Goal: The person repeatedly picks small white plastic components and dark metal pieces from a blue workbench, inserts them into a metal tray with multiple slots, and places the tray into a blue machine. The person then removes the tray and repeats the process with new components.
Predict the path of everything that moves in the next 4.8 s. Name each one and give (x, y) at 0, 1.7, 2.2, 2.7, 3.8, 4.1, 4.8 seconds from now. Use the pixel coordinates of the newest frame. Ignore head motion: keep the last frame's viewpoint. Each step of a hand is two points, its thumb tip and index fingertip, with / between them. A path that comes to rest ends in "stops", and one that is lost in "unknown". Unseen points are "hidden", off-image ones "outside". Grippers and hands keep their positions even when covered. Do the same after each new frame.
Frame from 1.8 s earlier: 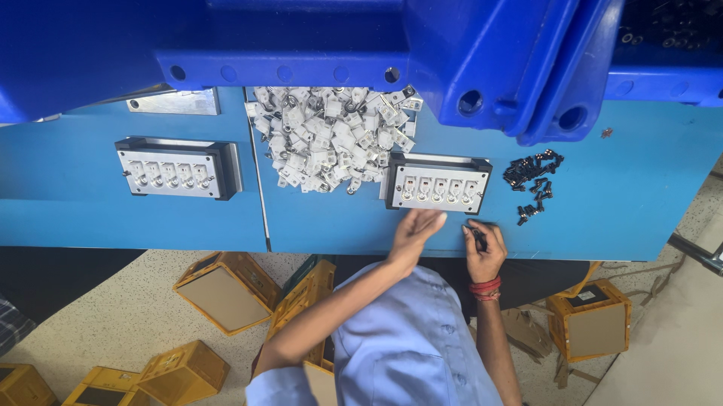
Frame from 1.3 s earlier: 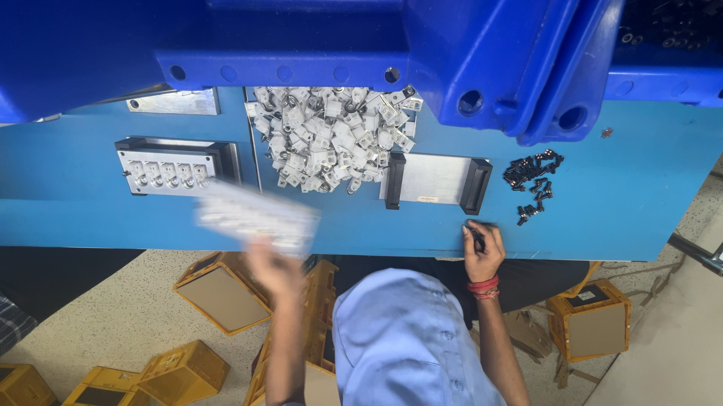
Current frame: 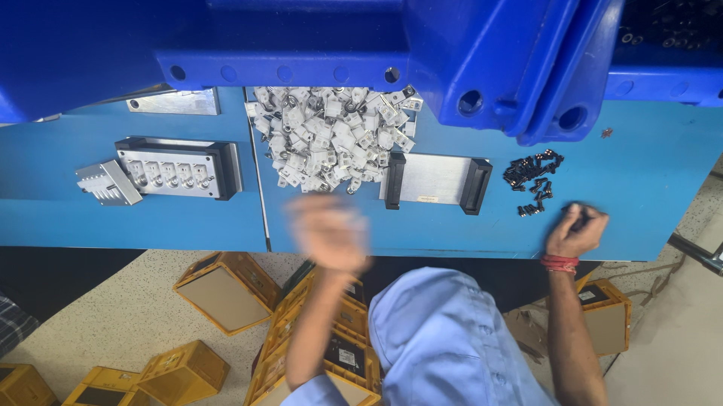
blue plastic bin: (578, 77) (578, 77) (588, 78) stops
handful of black screws: (580, 220) hidden hidden hidden (516, 149) (574, 152) (523, 147)
right hand: (575, 205)/(581, 212) (638, 142)/(661, 145) (568, 120)/(579, 122) (574, 116)/(577, 116) (492, 137)/(503, 138) (556, 140)/(554, 135) (497, 145)/(512, 134)

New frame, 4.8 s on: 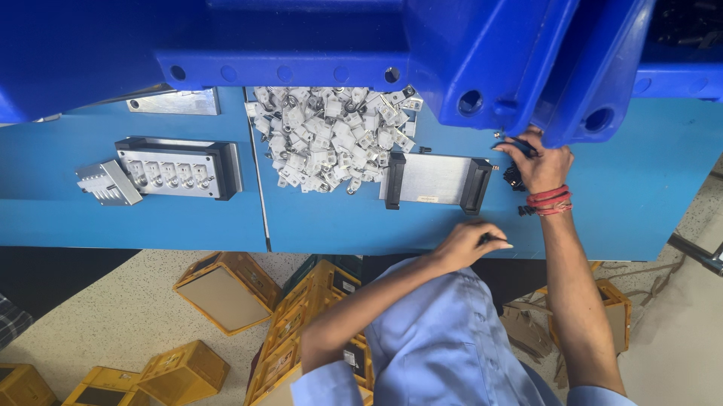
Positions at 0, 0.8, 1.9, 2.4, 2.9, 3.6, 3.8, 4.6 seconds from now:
handful of black screws: (524, 148) (507, 279) (522, 234) (511, 274) (501, 260) (518, 156) (528, 229) (514, 272)
left hand: (504, 246)/(501, 239) (478, 259)/(480, 260) (466, 231)/(480, 234) (479, 259)/(481, 257) (470, 244)/(474, 237) (427, 153)/(423, 145) (466, 186)/(458, 186) (490, 256)/(491, 250)
right hand: (498, 146)/(513, 135) (483, 266)/(497, 258) (493, 225)/(500, 220) (484, 267)/(488, 260) (483, 254)/(485, 239) (492, 147)/(504, 139) (503, 213)/(508, 210) (489, 257)/(502, 245)

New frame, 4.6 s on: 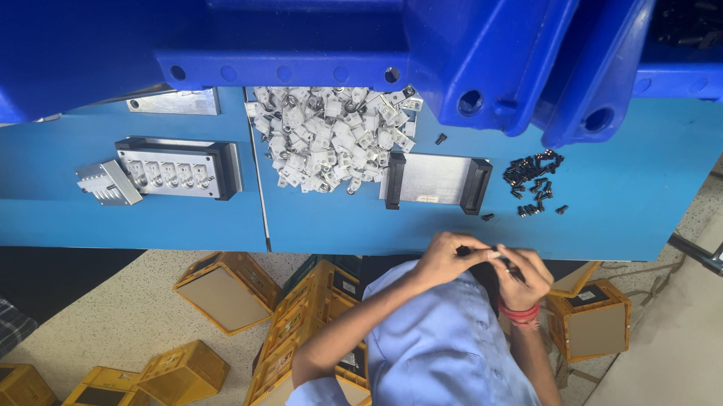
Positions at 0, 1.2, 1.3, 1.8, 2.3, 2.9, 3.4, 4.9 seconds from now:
handful of black screws: (514, 271) (522, 264) (519, 273) (506, 254) (507, 254) (509, 254) hidden (506, 253)
left hand: (491, 255)/(492, 249) (486, 245)/(492, 243) (488, 252)/(491, 249) (483, 254)/(474, 250) (460, 240)/(467, 233) (475, 247)/(480, 236) (474, 283)/(475, 261) (470, 232)/(476, 233)
right hand: (489, 256)/(502, 244) (497, 248)/(506, 243) (494, 253)/(506, 250) (482, 254)/(489, 240) (513, 119)/(534, 105) (487, 245)/(490, 236) (475, 279)/(474, 265) (478, 245)/(483, 239)

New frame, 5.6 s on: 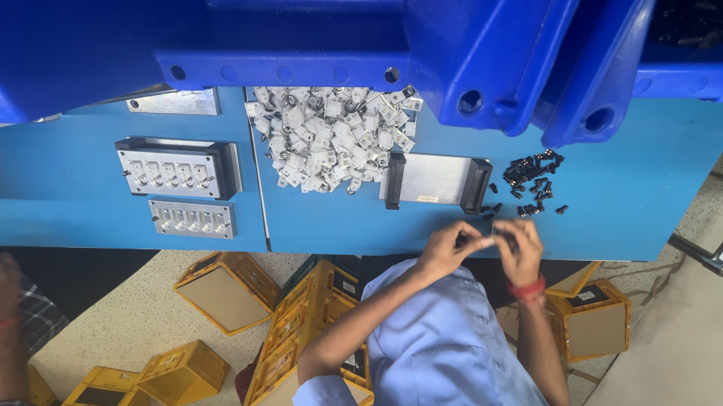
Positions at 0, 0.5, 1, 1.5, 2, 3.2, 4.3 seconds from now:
handful of black screws: (508, 240) hidden hidden hidden (521, 286) hidden (520, 283)
left hand: (485, 245)/(476, 237) (459, 236)/(468, 231) (461, 231)/(467, 227) (460, 231)/(463, 224) (492, 268)/(496, 258) (453, 226)/(461, 218) (495, 263)/(498, 251)
right hand: (493, 234)/(497, 222) (521, 115)/(538, 108) (571, 112)/(576, 108) (515, 181)/(518, 180) (503, 267)/(513, 267) (489, 104)/(499, 96) (498, 266)/(511, 260)

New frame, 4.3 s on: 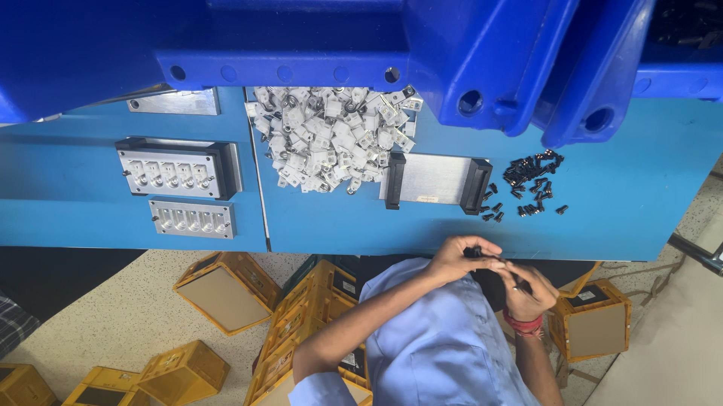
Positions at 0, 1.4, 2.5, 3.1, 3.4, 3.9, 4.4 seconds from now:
handful of black screws: (521, 283) (518, 265) (581, 159) (547, 216) (517, 269) (526, 223) hidden
left hand: (496, 264)/(499, 251) (481, 246)/(489, 242) (483, 247)/(485, 240) (478, 234)/(483, 223) (495, 256)/(500, 245) (478, 240)/(484, 233) (475, 237)/(481, 230)
right hand: (498, 267)/(512, 260) (497, 252)/(503, 244) (564, 144)/(571, 144) (527, 201)/(528, 200) (499, 257)/(506, 249) (499, 225)/(518, 210) (564, 94)/(558, 91)

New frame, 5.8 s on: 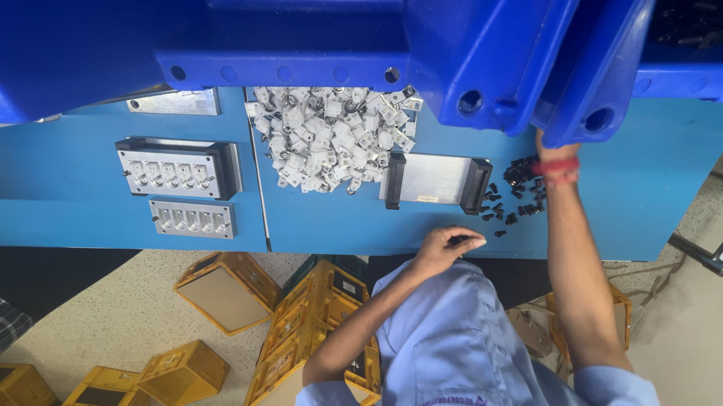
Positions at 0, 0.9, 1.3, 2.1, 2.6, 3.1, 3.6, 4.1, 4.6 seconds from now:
handful of black screws: hidden (515, 287) (528, 223) (520, 255) (499, 268) (507, 275) (515, 282) (524, 289) hidden
left hand: (477, 245)/(480, 240) (488, 284)/(490, 260) (462, 240)/(469, 234) (479, 242)/(485, 240) (482, 271)/(471, 261) (454, 239)/(460, 235) (469, 229)/(470, 224) (494, 265)/(501, 251) (586, 225)/(621, 210)
right hand: (539, 107)/(546, 105) (495, 279)/(500, 268) (497, 217)/(520, 208) (494, 248)/(497, 243) (475, 270)/(480, 255) (547, 104)/(554, 101) (536, 178)/(530, 173) (497, 270)/(513, 261) (532, 219)/(539, 216)

